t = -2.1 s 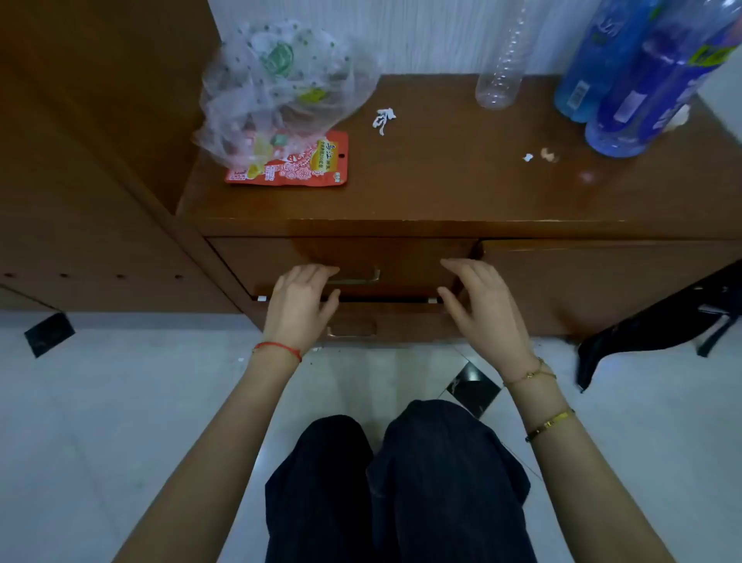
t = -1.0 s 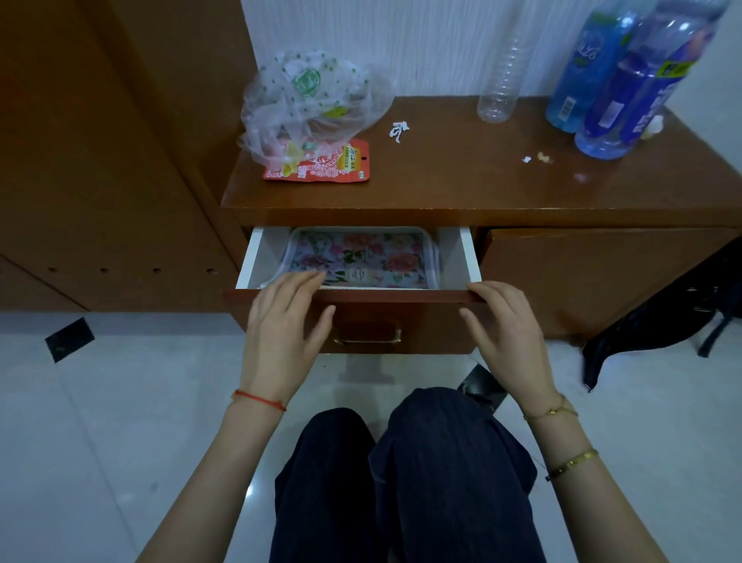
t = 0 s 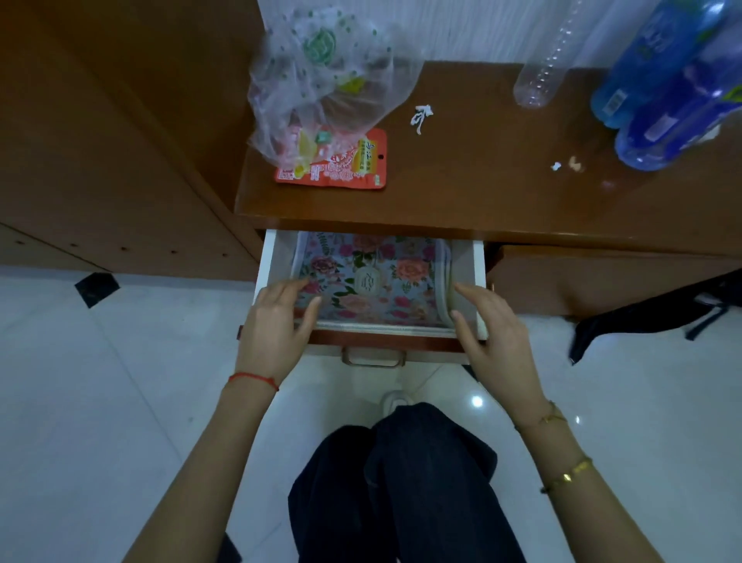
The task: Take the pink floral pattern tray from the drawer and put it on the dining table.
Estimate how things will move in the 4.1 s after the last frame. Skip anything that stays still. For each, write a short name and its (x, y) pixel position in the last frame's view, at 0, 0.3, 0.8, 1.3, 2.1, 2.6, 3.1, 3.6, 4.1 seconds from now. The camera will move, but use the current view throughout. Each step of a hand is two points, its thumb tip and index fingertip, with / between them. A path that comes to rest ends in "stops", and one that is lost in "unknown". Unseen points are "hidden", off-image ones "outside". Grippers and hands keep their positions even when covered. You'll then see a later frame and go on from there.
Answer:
pink floral pattern tray: (368, 279) (368, 279) (366, 274) (366, 271) (373, 291) (363, 310) (374, 334) (380, 324) (473, 332)
left hand: (315, 301)/(305, 282) (310, 292)/(296, 287) (300, 306)/(288, 293) (277, 297)/(270, 286) (271, 337)/(266, 326) (254, 395)/(247, 378) (277, 417)/(261, 384) (299, 420)/(276, 359) unknown
right hand: (457, 314)/(457, 286) (441, 299)/(447, 291) (432, 306)/(449, 315) (460, 316)/(464, 297) (483, 354)/(496, 338) (463, 364)/(474, 353) (469, 417)/(481, 376) (477, 406)/(491, 345) unknown

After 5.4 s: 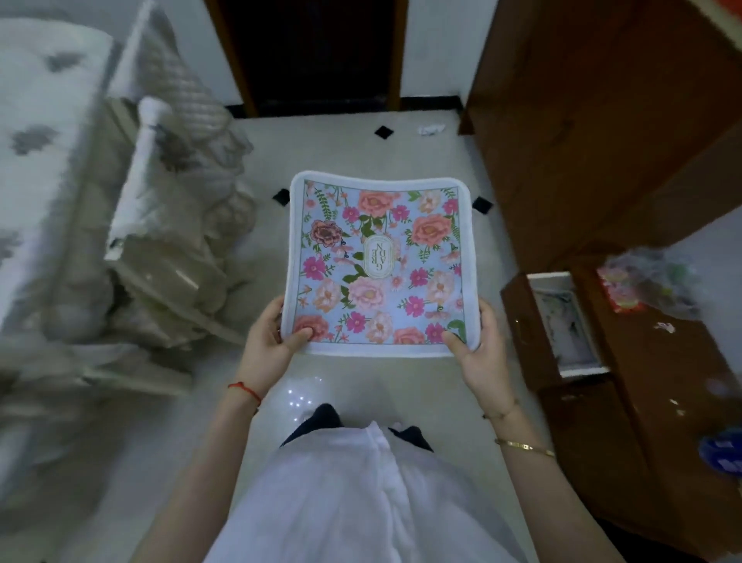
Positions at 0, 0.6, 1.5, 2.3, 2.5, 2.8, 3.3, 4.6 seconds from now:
pink floral pattern tray: (380, 261) (5, 433) outside outside outside outside outside outside
left hand: (311, 331)/(305, 298) outside outside outside outside outside outside outside
right hand: (441, 332)/(459, 299) (115, 470)/(118, 423) outside outside outside outside outside outside

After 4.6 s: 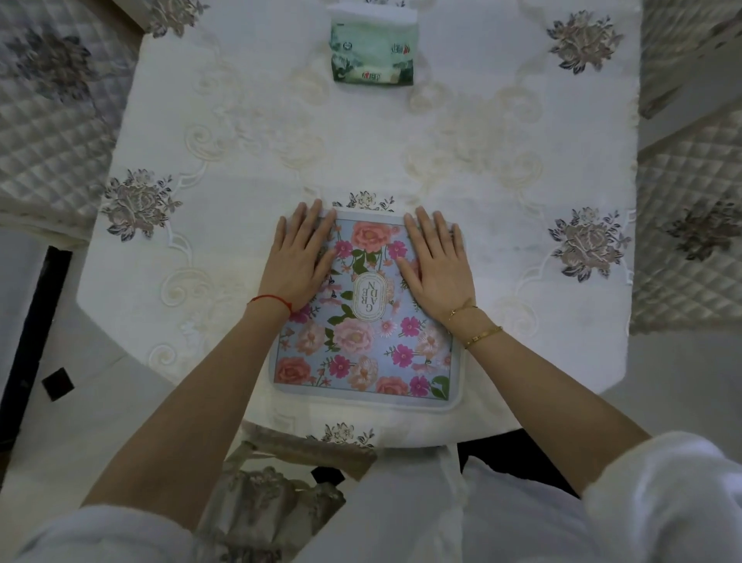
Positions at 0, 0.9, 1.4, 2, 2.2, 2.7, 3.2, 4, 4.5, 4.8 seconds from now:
left hand: (330, 248)/(327, 211) (330, 314)/(321, 275) (322, 353)/(295, 307) (335, 391)/(312, 338) (342, 357)/(319, 306) (337, 318)/(314, 267) (356, 260)/(339, 209) (327, 309)/(301, 260) (341, 364)/(313, 313) (322, 374)/(293, 325)
right hand: (401, 257)/(413, 218) (384, 316)/(401, 274) (418, 372)/(438, 326) (419, 394)/(419, 352) (392, 356)/(394, 313) (425, 324)/(440, 281) (378, 268)/(395, 222) (409, 312)/(428, 263) (386, 364)/(399, 312) (421, 373)/(436, 323)

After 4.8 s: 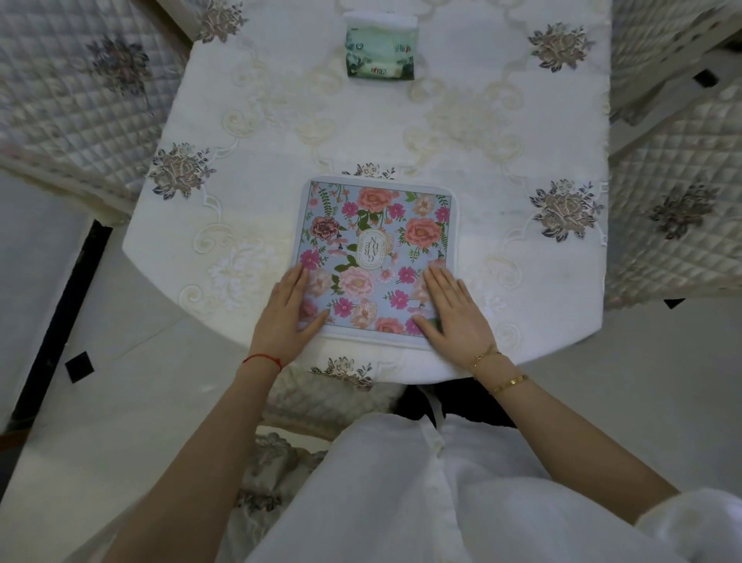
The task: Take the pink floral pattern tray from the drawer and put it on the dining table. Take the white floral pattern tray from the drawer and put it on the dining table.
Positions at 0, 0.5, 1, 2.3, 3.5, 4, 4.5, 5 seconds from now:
left hand: (327, 311)/(304, 267) (336, 328)/(305, 285) (321, 331)/(295, 291) outside outside outside outside outside
right hand: (414, 314)/(429, 270) (391, 333)/(402, 289) (443, 336)/(457, 292) outside outside outside outside outside

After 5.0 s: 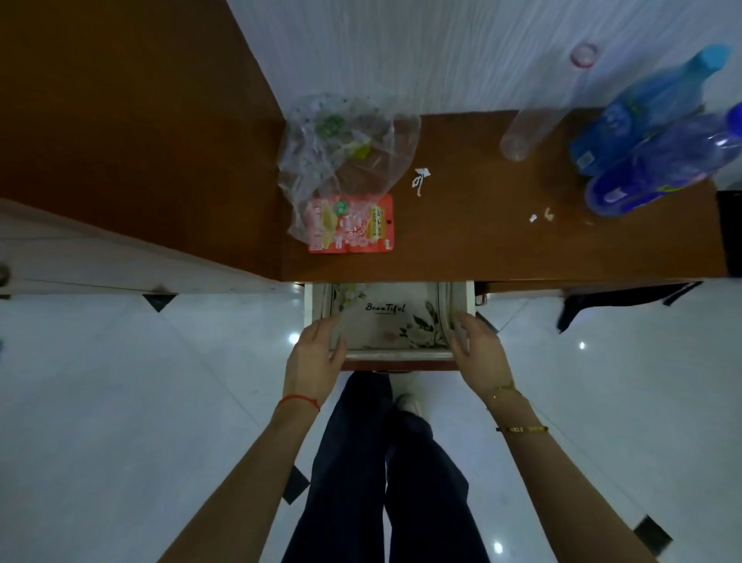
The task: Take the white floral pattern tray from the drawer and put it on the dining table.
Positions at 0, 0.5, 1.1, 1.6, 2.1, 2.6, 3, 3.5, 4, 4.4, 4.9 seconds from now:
white floral tray with 'Beautiful' lettering: (385, 311) (385, 311) (385, 314) (393, 336) (395, 382) (395, 384) (404, 411) (478, 562) outside outside outside
left hand: (339, 340)/(337, 319) (347, 338)/(337, 321) (342, 337)/(331, 320) (342, 367)/(333, 349) (337, 419)/(313, 396) (337, 420)/(320, 403) (319, 458)/(299, 433) outside/(283, 518) outside outside outside
right hand: (450, 334)/(453, 316) (427, 326)/(437, 314) (436, 333)/(449, 316) (449, 361)/(457, 339) (463, 417)/(470, 389) (463, 412)/(471, 381) (499, 458)/(510, 415) outside outside outside outside

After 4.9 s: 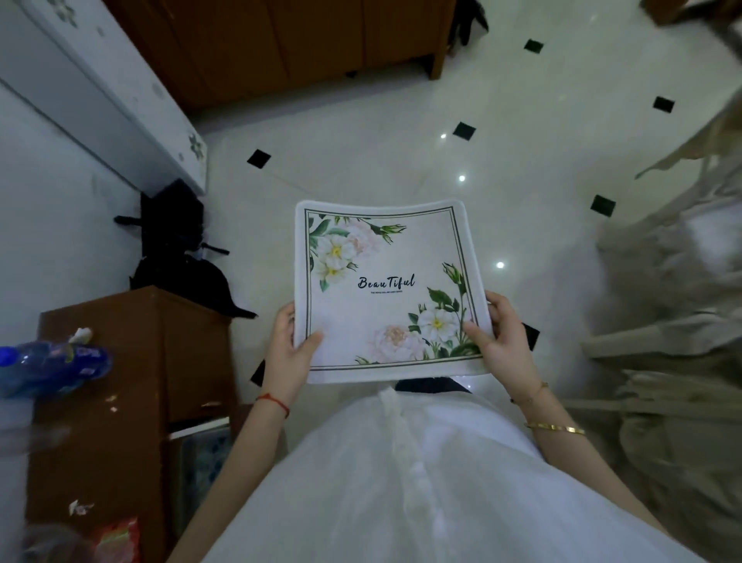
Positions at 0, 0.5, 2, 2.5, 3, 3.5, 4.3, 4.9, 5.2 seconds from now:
white floral tray with 'Beautiful' lettering: (387, 290) (506, 190) outside outside outside outside outside outside outside
left hand: (320, 336)/(306, 307) (434, 213)/(430, 186) outside outside outside outside outside outside outside
right hand: (466, 325)/(476, 295) (570, 239)/(587, 217) outside outside outside outside outside outside outside

